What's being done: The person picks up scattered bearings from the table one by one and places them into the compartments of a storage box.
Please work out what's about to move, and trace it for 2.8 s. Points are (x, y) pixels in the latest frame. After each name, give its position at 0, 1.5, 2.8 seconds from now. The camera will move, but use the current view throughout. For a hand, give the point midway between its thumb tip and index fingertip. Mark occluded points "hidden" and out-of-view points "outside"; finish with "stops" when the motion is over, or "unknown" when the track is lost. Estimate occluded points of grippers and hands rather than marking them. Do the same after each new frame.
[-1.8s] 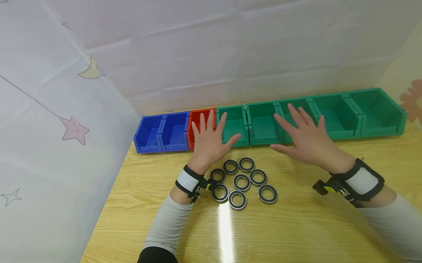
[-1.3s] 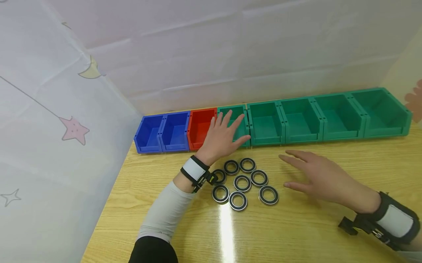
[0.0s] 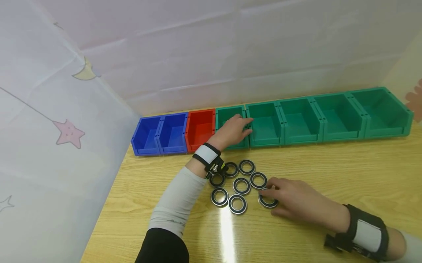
black and silver ring bearing: (268, 198) (270, 197) (300, 157)
right hand: (269, 204) (272, 203) (301, 165)

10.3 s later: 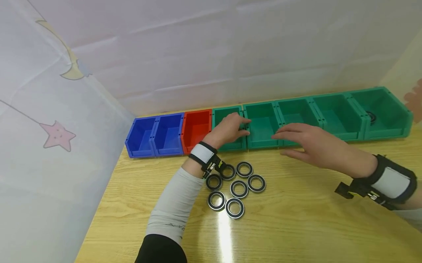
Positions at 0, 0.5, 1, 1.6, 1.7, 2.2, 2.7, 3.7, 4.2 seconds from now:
black and silver ring bearing: (256, 183) (256, 183) (256, 183) (256, 183) (256, 182) (256, 182) (257, 182) (261, 180) (270, 172)
right hand: (283, 147) (268, 177) (258, 187) (255, 189) (255, 189) (255, 189) (256, 190) (262, 186) (271, 178)

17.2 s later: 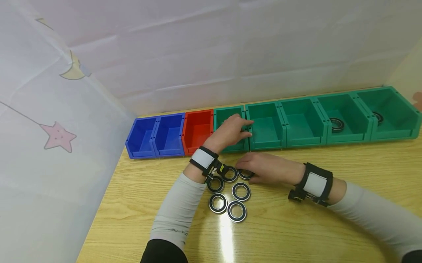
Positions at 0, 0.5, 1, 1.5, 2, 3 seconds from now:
black and silver ring bearing: (247, 172) (247, 171) (252, 168) (259, 160) (264, 149) (281, 118)
right hand: (247, 176) (247, 178) (254, 173) (262, 164) (266, 153) (280, 126)

